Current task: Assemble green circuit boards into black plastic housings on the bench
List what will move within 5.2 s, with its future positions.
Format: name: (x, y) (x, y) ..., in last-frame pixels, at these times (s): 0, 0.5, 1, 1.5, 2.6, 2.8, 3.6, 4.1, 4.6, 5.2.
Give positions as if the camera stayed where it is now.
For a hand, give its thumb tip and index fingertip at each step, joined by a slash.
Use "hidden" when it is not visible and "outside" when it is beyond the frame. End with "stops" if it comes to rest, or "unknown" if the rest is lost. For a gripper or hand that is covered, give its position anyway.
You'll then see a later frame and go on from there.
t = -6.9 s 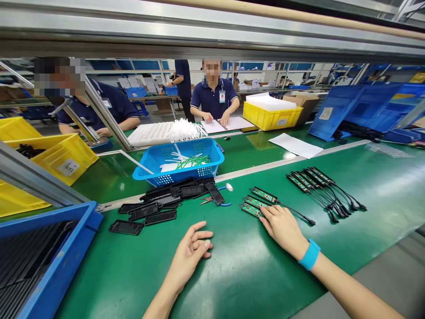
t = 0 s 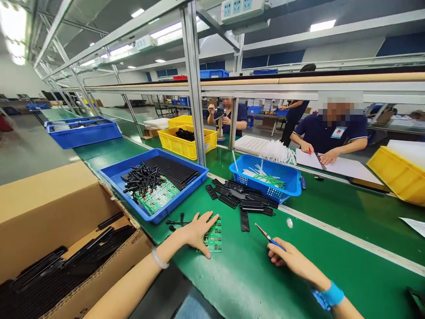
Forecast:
blue-handled pliers: (269, 238) (237, 215) (226, 206) (236, 209) (242, 182) (244, 180) (237, 189) (238, 191) (235, 197) (260, 177)
green circuit board panel with cables: (211, 235) (218, 216) (209, 207) (211, 199) (209, 211) (209, 211) (209, 211) (209, 211) (209, 211) hidden
green circuit board panel with cables: hidden hidden hidden hidden (160, 195) (160, 195) (218, 186) (222, 189) (213, 185) (210, 214)
left hand: (211, 259)/(219, 216) (218, 238)/(223, 199) (213, 230)/(212, 190) (216, 218)/(213, 183) (185, 212)/(195, 188) (165, 206)/(179, 186) (216, 207)/(216, 170) (222, 214)/(217, 172) (216, 209)/(207, 169) (206, 238)/(206, 199)
right hand: (269, 244)/(270, 254) (236, 220)/(236, 222) (234, 221)/(226, 215) (245, 222)/(238, 218) (242, 191)/(236, 186) (245, 192)/(239, 185) (236, 196)/(234, 193) (244, 205)/(235, 201) (242, 209)/(236, 205) (260, 180)/(257, 177)

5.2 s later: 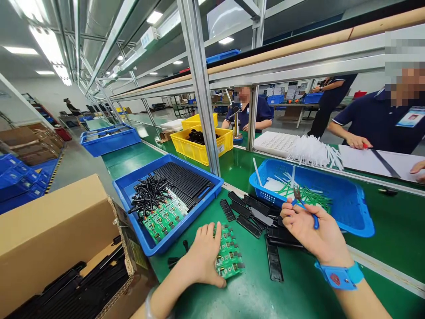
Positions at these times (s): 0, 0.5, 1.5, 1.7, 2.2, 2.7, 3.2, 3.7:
blue-handled pliers: (299, 201) (287, 206) (295, 200) (294, 201) (285, 204) (284, 210) (280, 206) (284, 206)
green circuit board panel with cables: (163, 219) (163, 219) (268, 211) (269, 211) (261, 207) (262, 207) (262, 207) (250, 194)
left hand: (221, 288)/(220, 223) (172, 228)/(188, 194) (252, 227)/(261, 179) (266, 239)/(262, 182) (263, 232)/(258, 180) (261, 234)/(260, 181) (256, 231)/(262, 180) (248, 211)/(247, 170)
right hand: (301, 207)/(295, 200) (289, 214)/(281, 205) (287, 211)/(281, 202) (281, 209)/(278, 201) (280, 214)/(277, 207) (280, 218)/(275, 209) (283, 226)/(276, 215) (286, 219)/(279, 210)

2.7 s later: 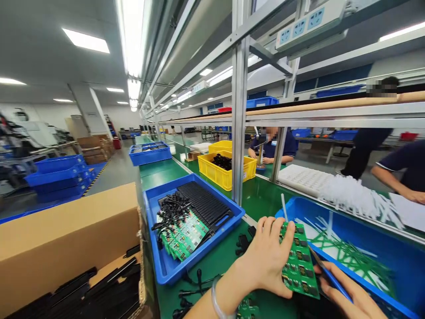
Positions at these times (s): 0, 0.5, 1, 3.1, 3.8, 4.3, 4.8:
blue-handled pliers: (325, 270) (321, 265) (327, 266) (353, 258) (326, 267) (337, 266) (332, 279)
green circuit board panel with cables: (297, 260) (297, 260) (282, 238) (252, 286) stops
green circuit board panel with cables: hidden hidden hidden hidden (299, 258) (292, 242) (288, 241)
left hand: (294, 298)/(294, 224) (288, 292)/(297, 223) (276, 259)/(278, 208) unknown
right hand: (321, 282)/(312, 266) (328, 296)/(316, 276) (331, 286)/(320, 269) (354, 278)/(334, 257) (328, 286)/(321, 276) (344, 289)/(328, 267) (351, 313)/(329, 287)

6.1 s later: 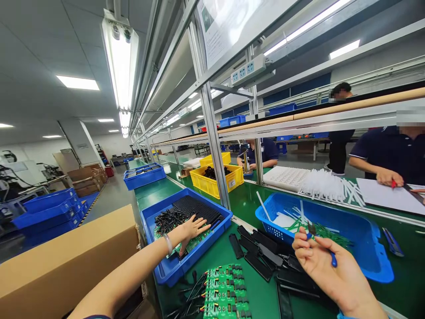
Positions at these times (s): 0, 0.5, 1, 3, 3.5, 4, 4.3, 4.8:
blue-handled pliers: (313, 234) (298, 228) (288, 238) (313, 230) (297, 235) (282, 240) stops
green circuit board panel with cables: (196, 235) (216, 189) (268, 231) (227, 280) stops
green circuit board panel with cables: hidden hidden hidden (188, 234) (192, 204) (254, 231) (260, 235) (260, 234)
left hand: (195, 259)/(211, 226) (222, 211)/(213, 172) (270, 259)/(264, 203) (182, 248)/(197, 216) (193, 222)/(192, 188) (257, 264)/(253, 202) (257, 259)/(260, 209) (259, 265)/(262, 210)
right hand: (310, 241)/(306, 230) (293, 240)/(286, 230) (290, 252)/(282, 244) (313, 239)/(308, 228) unknown

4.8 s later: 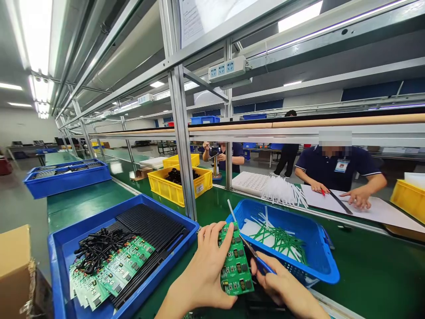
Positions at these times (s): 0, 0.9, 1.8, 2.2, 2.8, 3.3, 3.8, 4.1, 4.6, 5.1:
blue-handled pliers: (257, 259) (264, 255) (279, 243) (276, 244) (261, 256) (269, 241) (256, 259) (283, 241) (276, 251) (312, 252)
green circuit board panel with cables: (234, 261) (228, 246) outside outside outside outside outside outside hidden hidden
green circuit board panel with cables: hidden hidden (134, 265) (142, 227) (239, 257) (231, 251) (226, 245) (209, 239) outside outside
left hand: (230, 298)/(236, 226) (229, 273)/(223, 214) (129, 302)/(158, 249) (141, 255)/(153, 207) (237, 287)/(240, 221) (235, 277)/(226, 215) (232, 273)/(220, 213) (213, 273)/(211, 210) outside/(181, 282) outside
right hand: (263, 284)/(254, 272) (275, 276)/(265, 264) (280, 255)/(274, 242) (275, 254)/(268, 243) (264, 277)/(256, 267) (267, 256)/(260, 245) (273, 292)/(261, 276) (282, 246)/(276, 236) (283, 266)/(270, 251) (322, 274)/(302, 248)

